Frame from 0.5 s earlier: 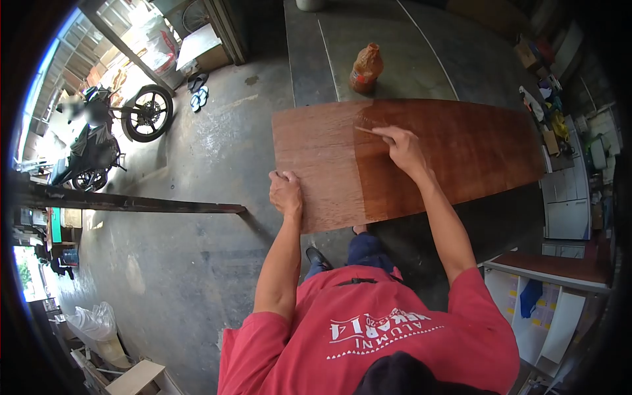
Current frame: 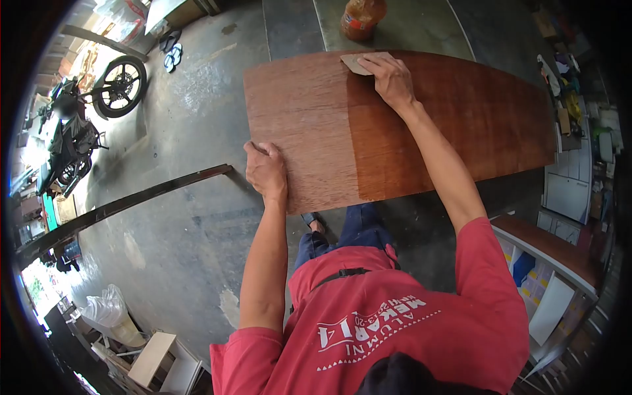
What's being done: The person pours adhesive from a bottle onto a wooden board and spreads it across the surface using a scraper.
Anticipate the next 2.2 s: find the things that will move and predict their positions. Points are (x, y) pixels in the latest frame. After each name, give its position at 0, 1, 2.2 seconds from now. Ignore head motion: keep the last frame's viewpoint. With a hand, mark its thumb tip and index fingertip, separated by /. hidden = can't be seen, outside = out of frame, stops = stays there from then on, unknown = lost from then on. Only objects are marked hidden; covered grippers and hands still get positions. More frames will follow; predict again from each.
flat beige scraper: (359, 62) (357, 66) (353, 148)
right hand: (374, 68)/(362, 62) (373, 69)/(360, 63) (387, 157)/(364, 146)

